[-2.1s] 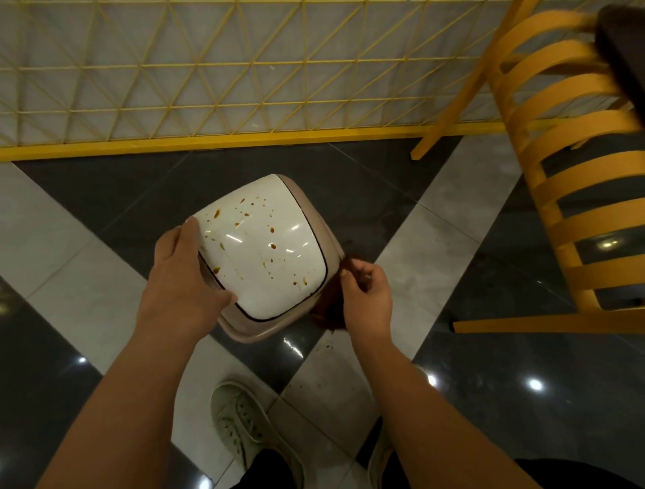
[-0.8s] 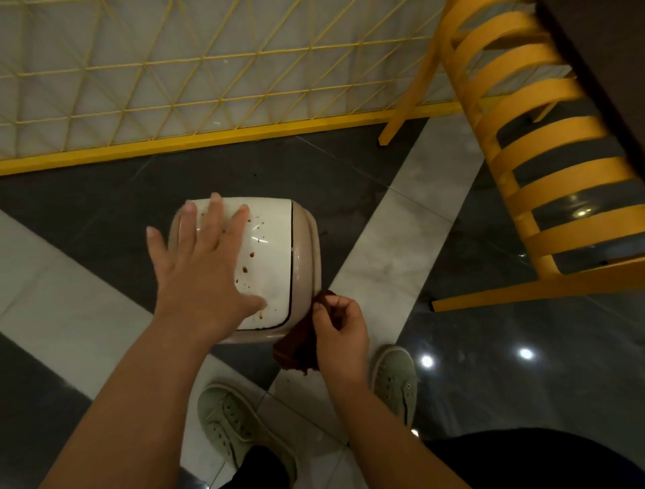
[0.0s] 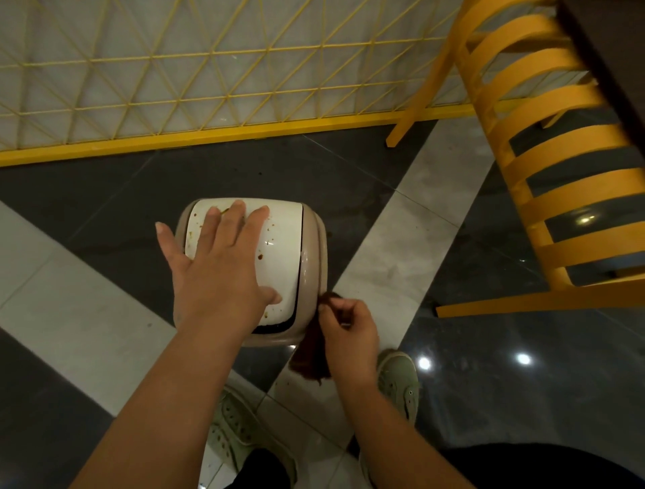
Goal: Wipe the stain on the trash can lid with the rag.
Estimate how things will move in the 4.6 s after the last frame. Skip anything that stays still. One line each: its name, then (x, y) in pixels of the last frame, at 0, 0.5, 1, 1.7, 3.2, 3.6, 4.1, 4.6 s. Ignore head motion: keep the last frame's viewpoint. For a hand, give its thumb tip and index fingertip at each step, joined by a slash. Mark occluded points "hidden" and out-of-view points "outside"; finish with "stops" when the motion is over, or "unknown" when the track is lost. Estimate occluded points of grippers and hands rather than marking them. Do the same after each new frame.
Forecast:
beige trash can with white swing lid: (252, 270) (249, 269) (253, 271) (239, 276) (259, 265) stops
dark brown rag: (315, 341) (330, 265) (324, 320) (321, 296) (307, 252) (300, 263) (292, 272) (293, 266)
left hand: (280, 286)/(260, 199) (281, 285)/(262, 199) (288, 280)/(263, 196) (248, 297)/(204, 204) (253, 289)/(224, 204) (252, 290)/(224, 205) (251, 284)/(224, 204) (261, 290)/(227, 206)
right hand: (326, 305)/(328, 302) (324, 232)/(323, 227) (330, 293)/(330, 287) (332, 267)/(340, 252) (304, 252)/(302, 220) (276, 286)/(272, 243) (271, 312)/(256, 257) (299, 274)/(279, 243)

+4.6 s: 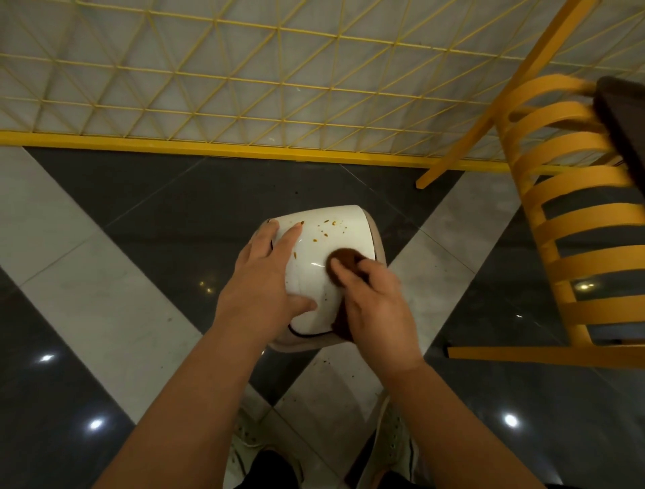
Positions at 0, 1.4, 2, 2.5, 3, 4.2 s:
beige trash can with white swing lid: (317, 276) (328, 274) (331, 276) (331, 273) (332, 272) (337, 265)
dark brown rag: (346, 282) (322, 327) (350, 322) (353, 334) (330, 340) (346, 312)
left hand: (313, 300)/(296, 220) (274, 292)/(289, 232) (302, 278)/(290, 230) (311, 287)/(291, 226) stops
right hand: (350, 291)/(336, 260) (311, 333)/(303, 306) (351, 312)/(353, 283) (360, 321)/(371, 291) (339, 319)/(358, 292) (342, 310)/(361, 284)

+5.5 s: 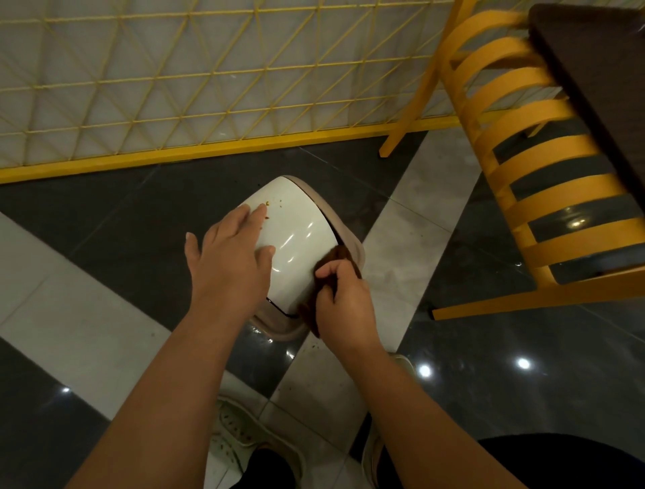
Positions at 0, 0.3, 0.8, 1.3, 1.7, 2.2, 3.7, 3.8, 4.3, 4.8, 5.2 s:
beige trash can with white swing lid: (287, 256) (287, 256) (289, 257) (288, 258) (289, 257) (289, 257) (278, 262) (279, 263) (271, 279) (250, 297) (252, 292)
dark brown rag: (324, 285) (309, 321) (302, 309) (313, 303) (313, 303) (331, 289) (298, 199) (295, 198) (331, 266) (288, 270) (295, 259)
left hand: (265, 242)/(257, 198) (266, 246)/(257, 197) (267, 244)/(258, 195) (266, 244)/(259, 197) (265, 244)/(259, 196) (266, 245)/(260, 196) (255, 256)/(207, 188) (252, 271)/(178, 228) (222, 278)/(202, 253) (274, 304)/(199, 223) (292, 300)/(210, 213)
right hand: (322, 284)/(317, 269) (310, 292)/(310, 281) (320, 286)/(325, 268) (318, 296)/(310, 284) (314, 306)/(304, 299) (320, 324)/(314, 323) (310, 198)/(293, 173) (305, 196)/(288, 169) (330, 250)/(331, 215) (291, 301)/(274, 267) (300, 265)/(285, 242)

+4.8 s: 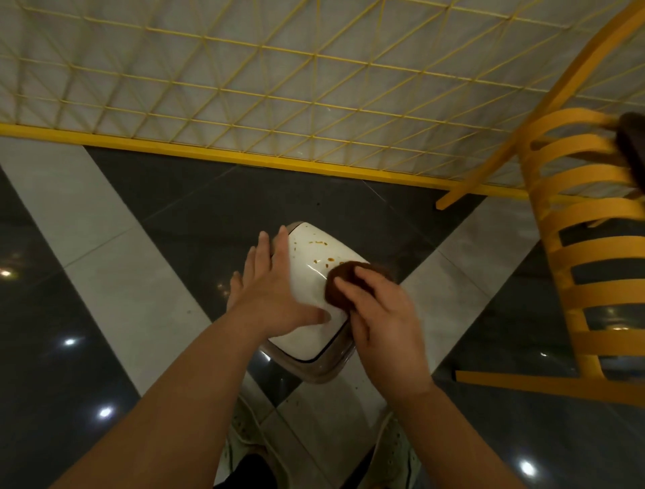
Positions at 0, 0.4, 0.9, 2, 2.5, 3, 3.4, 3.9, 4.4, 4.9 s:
beige trash can with white swing lid: (308, 300) (312, 296) (309, 301) (311, 303) (295, 314) (296, 311) (294, 309) (289, 310) (285, 300) (283, 296)
dark brown rag: (353, 286) (360, 278) (372, 291) (382, 303) (358, 360) (355, 360) (356, 332) (342, 328) (333, 323) (331, 302)
left hand: (327, 314)/(283, 224) (346, 314)/(296, 219) (350, 316)/(298, 222) (345, 320)/(305, 218) (341, 356)/(282, 253) (354, 352)/(284, 250) (345, 344)/(280, 246) (331, 335)/(262, 265) (324, 341)/(270, 249) (323, 339)/(272, 245)
right hand: (349, 314)/(341, 280) (364, 285)/(354, 261) (380, 273)/(369, 250) (384, 272)/(376, 257) (355, 349)/(352, 321) (360, 345)/(362, 316) (356, 322)/(355, 297) (342, 332)/(343, 302) (329, 340)/(323, 307) (326, 327)/(312, 295)

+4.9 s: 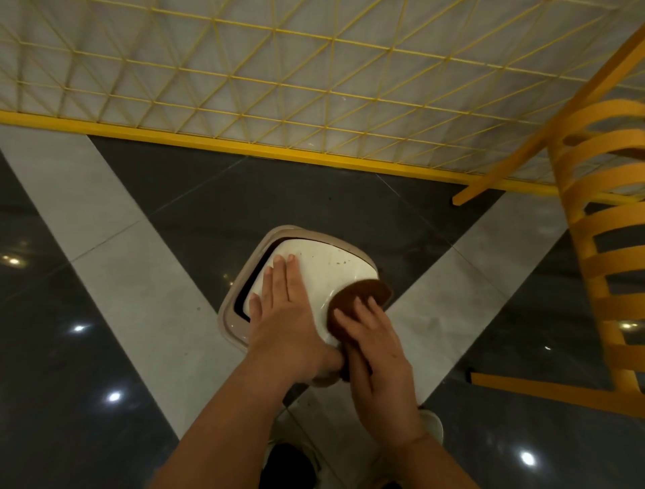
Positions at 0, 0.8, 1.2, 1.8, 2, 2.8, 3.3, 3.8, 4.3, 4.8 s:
beige trash can with white swing lid: (301, 303) (300, 302) (296, 303) (304, 302) (305, 300) (307, 301) (306, 302) (305, 299) (314, 299) (314, 298)
dark brown rag: (355, 313) (338, 259) (372, 285) (373, 307) (359, 346) (375, 316) (364, 350) (347, 324) (351, 347) (350, 357)
left hand: (343, 348)/(290, 249) (349, 343)/(288, 249) (351, 342)/(290, 247) (354, 348)/(289, 246) (349, 348)/(290, 245) (346, 352)/(292, 246) (329, 291)/(289, 249) (315, 283)/(295, 246) (330, 286)/(306, 245) (333, 286)/(304, 244)
right hand: (348, 339)/(335, 305) (325, 274)/(311, 259) (371, 266)/(379, 247) (373, 295)/(386, 267) (364, 328)/(375, 302) (384, 289)/(382, 273) (370, 335)/(376, 308) (320, 360)/(314, 320) (344, 342)/(369, 304) (344, 348)/(377, 317)

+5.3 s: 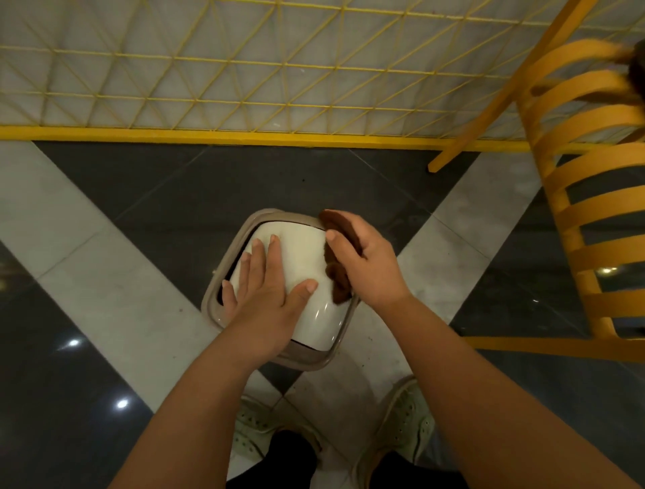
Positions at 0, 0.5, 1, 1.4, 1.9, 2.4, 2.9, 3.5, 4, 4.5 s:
beige trash can with white swing lid: (285, 289) (290, 311) (299, 300) (286, 302) (285, 306) (287, 304) (291, 301) (304, 299) (300, 298) (302, 292)
dark brown rag: (341, 254) (363, 308) (368, 305) (335, 298) (342, 327) (313, 283) (317, 293) (358, 354) (399, 310) (283, 304)
left hand: (311, 276)/(273, 232) (311, 312)/(220, 275) (275, 283)/(230, 250) (259, 272)/(230, 242) (249, 265)/(199, 251) (235, 268)/(202, 245) (238, 265)/(207, 240) (262, 247)/(240, 218) (309, 318)/(228, 279) (287, 317)/(234, 265)
right hand: (331, 231)/(327, 211) (362, 287)/(368, 262) (361, 315)/(355, 277) (328, 286)/(313, 261) (336, 322)/(330, 296) (290, 271)/(289, 236) (296, 315)/(275, 280) (369, 388)/(334, 347) (408, 287)/(401, 261) (282, 321)/(267, 300)

